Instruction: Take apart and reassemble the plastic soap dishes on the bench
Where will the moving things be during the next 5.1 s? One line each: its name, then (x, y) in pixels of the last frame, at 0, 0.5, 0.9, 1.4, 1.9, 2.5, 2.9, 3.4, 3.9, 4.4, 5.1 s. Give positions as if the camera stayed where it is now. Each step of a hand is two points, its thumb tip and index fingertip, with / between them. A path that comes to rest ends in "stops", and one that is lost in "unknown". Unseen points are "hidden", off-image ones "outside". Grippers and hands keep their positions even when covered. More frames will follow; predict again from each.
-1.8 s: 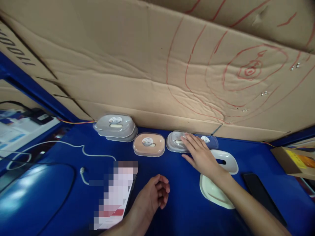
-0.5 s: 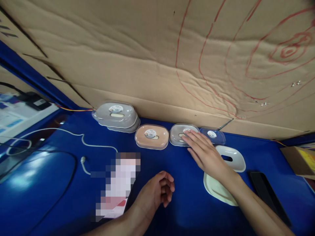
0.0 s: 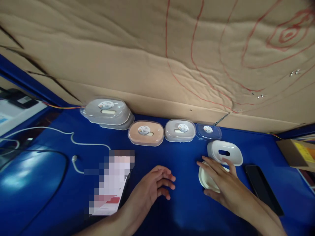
cream soap dish base: (212, 178) (183, 201) (174, 185) (173, 185) (161, 194) (179, 187) (178, 186) (177, 188) (179, 196) (180, 196) (178, 194)
grey slotted soap dish tray: (225, 153) (225, 153) (222, 152) (202, 180) (183, 190) (180, 188) (178, 186) (177, 188) (181, 198) (182, 197) (180, 195)
clear soap dish lid: (209, 131) (209, 131) (209, 131) (209, 131) (209, 131) (209, 131) (209, 131) (208, 151) (183, 197) (183, 196) (182, 193)
left hand: (163, 168)/(170, 175) (177, 196)/(191, 180) (159, 168)/(172, 170) (165, 169)/(178, 171) (169, 177)/(180, 180) (168, 175)/(178, 176) (162, 170)/(173, 171) (164, 170)/(176, 173) (168, 173)/(182, 180) (173, 189)/(181, 178) (168, 185)/(178, 175)
right hand: (209, 186)/(198, 165) outside/(172, 203) (221, 160)/(221, 148) (202, 197)/(198, 180) (179, 215)/(172, 195) (179, 218)/(168, 199) (209, 150)/(210, 136) (205, 159)/(209, 143) (188, 223)/(182, 194) (186, 229)/(183, 192) (189, 214)/(185, 188)

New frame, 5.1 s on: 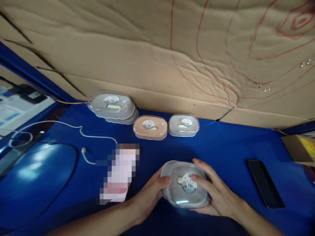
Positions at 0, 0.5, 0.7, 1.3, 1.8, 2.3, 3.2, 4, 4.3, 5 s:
cream soap dish base: (183, 184) (217, 140) (218, 137) (216, 137) (218, 134) stops
grey slotted soap dish tray: (185, 185) (218, 139) (220, 136) (217, 136) (219, 133) stops
clear soap dish lid: (186, 184) (220, 137) (221, 134) (217, 134) (220, 131) stops
cream soap dish base: (183, 127) (183, 127) (183, 127) (183, 127) (183, 127) (183, 127) (182, 171) (180, 176) (179, 176) (181, 180)
grey slotted soap dish tray: (184, 126) (184, 126) (184, 126) (184, 126) (184, 126) (184, 126) (184, 171) (180, 177) (179, 177) (183, 174)
clear soap dish lid: (184, 124) (184, 124) (184, 124) (184, 124) (184, 124) (184, 124) (185, 168) (183, 127) stops
left hand: (174, 175)/(182, 167) (173, 169)/(179, 161) (177, 176)/(184, 171) (175, 178)/(180, 180) (174, 178)/(179, 178) (174, 176)/(177, 176) (163, 155)/(181, 160) (164, 157)/(182, 164) stops
right hand: (192, 204)/(189, 179) (215, 151)/(228, 133) (217, 144)/(228, 130) (216, 147)/(223, 135) (202, 151)/(203, 137) (181, 137)/(175, 115) (189, 195)/(189, 159) (184, 138)/(183, 123) (187, 156)/(182, 137) (194, 197)/(183, 167)

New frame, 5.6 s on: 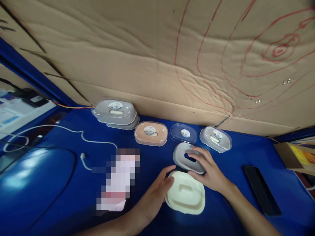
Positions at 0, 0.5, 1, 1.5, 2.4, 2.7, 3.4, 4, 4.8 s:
cream soap dish base: (186, 192) (185, 192) (185, 186) (186, 184) (186, 184) (186, 184) (186, 184) (182, 181) (178, 172)
grey slotted soap dish tray: (190, 157) (187, 155) (187, 154) (187, 154) (187, 154) (187, 154) (186, 153) (187, 165) (177, 172)
black smartphone: (262, 190) (262, 190) (262, 190) (260, 187) (258, 184) (264, 190) stops
left hand: (175, 175)/(176, 168) (178, 212)/(182, 174) (168, 200)/(185, 176) (171, 195)/(186, 177) (173, 195)/(185, 177) (172, 198)/(184, 176) (171, 194)/(178, 168) (174, 189)/(170, 157) (169, 169)/(173, 158)
right hand: (190, 171)/(188, 155) (195, 171)/(192, 161) (205, 166)/(201, 158) unknown

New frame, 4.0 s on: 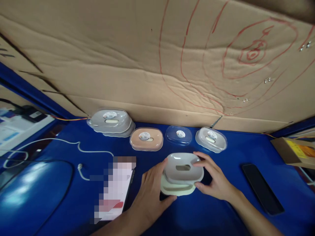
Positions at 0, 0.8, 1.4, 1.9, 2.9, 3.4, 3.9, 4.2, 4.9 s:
cream soap dish base: (178, 185) (173, 175) (169, 179) (174, 188) (170, 181) (184, 147) (180, 138) (177, 134) (177, 134)
grey slotted soap dish tray: (183, 168) (173, 175) (169, 179) (174, 188) (171, 182) (185, 146) (176, 133) stops
clear soap dish lid: (179, 135) (179, 135) (179, 135) (189, 154) (172, 179) (186, 144) (175, 131) (182, 157) (182, 157)
cream soap dish base: (149, 140) (149, 140) (149, 140) (149, 140) (149, 140) (149, 140) (149, 140) (156, 155) (175, 191)
peach slotted soap dish tray: (147, 140) (147, 140) (147, 140) (147, 140) (147, 140) (147, 140) (147, 140) (144, 141) (173, 194)
clear soap dish lid: (146, 137) (146, 137) (146, 137) (146, 137) (146, 137) (146, 137) (146, 137) (144, 138) (179, 184)
left hand: (171, 194)/(166, 161) (164, 173)/(168, 162) (159, 169)/(168, 166) (163, 172)/(174, 174) (159, 166)/(173, 168) (157, 168)/(170, 166) (157, 171)/(166, 172) (156, 168)/(164, 169) (159, 168)/(176, 173)
right hand: (195, 182)/(193, 166) (187, 194)/(184, 173) (186, 155)/(183, 139) (192, 165)/(193, 151) (179, 206)/(172, 180) (189, 158)/(186, 142) (166, 150)/(163, 129) (146, 153)/(141, 132) (183, 221)/(179, 170)

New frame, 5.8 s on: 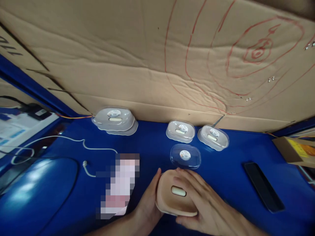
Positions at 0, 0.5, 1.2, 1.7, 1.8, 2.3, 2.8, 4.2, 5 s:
cream soap dish base: (178, 193) (176, 205) (184, 216) (191, 225) (190, 223) (188, 217) (187, 217) (169, 201) (168, 209)
peach slotted soap dish tray: (177, 193) (178, 192) (191, 185) (188, 182) (189, 183) (179, 181) (176, 178) (157, 170) (157, 169)
clear soap dish lid: (185, 156) (185, 156) (185, 156) (185, 156) (185, 156) (179, 152) (156, 142) stops
right hand: (182, 227)/(172, 181) (184, 213)/(177, 180) (197, 203)/(186, 178) (193, 204)/(183, 178) (195, 204)/(186, 171) (187, 193)/(182, 163) (203, 161)/(198, 146) (196, 168)/(191, 159) (210, 149)/(219, 133)

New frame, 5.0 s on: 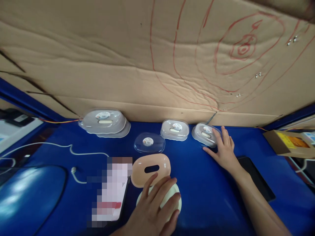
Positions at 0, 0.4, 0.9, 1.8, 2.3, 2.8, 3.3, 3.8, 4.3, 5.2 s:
cream soap dish base: (206, 136) (208, 137) (173, 186) (175, 190) (176, 191) (177, 190) (180, 186) (187, 195) (204, 199) (197, 192)
grey slotted soap dish tray: (207, 135) (209, 135) (173, 185) (175, 191) (175, 192) (177, 191) (180, 186) (209, 159) (206, 160) (209, 160)
clear soap dish lid: (207, 133) (210, 134) (175, 181) (202, 140) stops
left hand: (178, 208)/(181, 198) (172, 213)/(180, 200) (148, 170)/(173, 163) (153, 169)/(174, 173) (156, 169)/(175, 170) (156, 170)/(176, 174) (156, 172)/(183, 175) (167, 179)/(181, 175) (196, 197)/(193, 177) (143, 225)/(150, 197)
right hand: (204, 146)/(212, 129) (210, 144)/(216, 130) (188, 204)/(183, 168) (207, 149)/(208, 136) (187, 227)/(176, 176) (184, 227)/(176, 175) (184, 225)/(178, 175) (211, 172)/(209, 151) (208, 171)/(203, 153) (184, 187)/(172, 171)

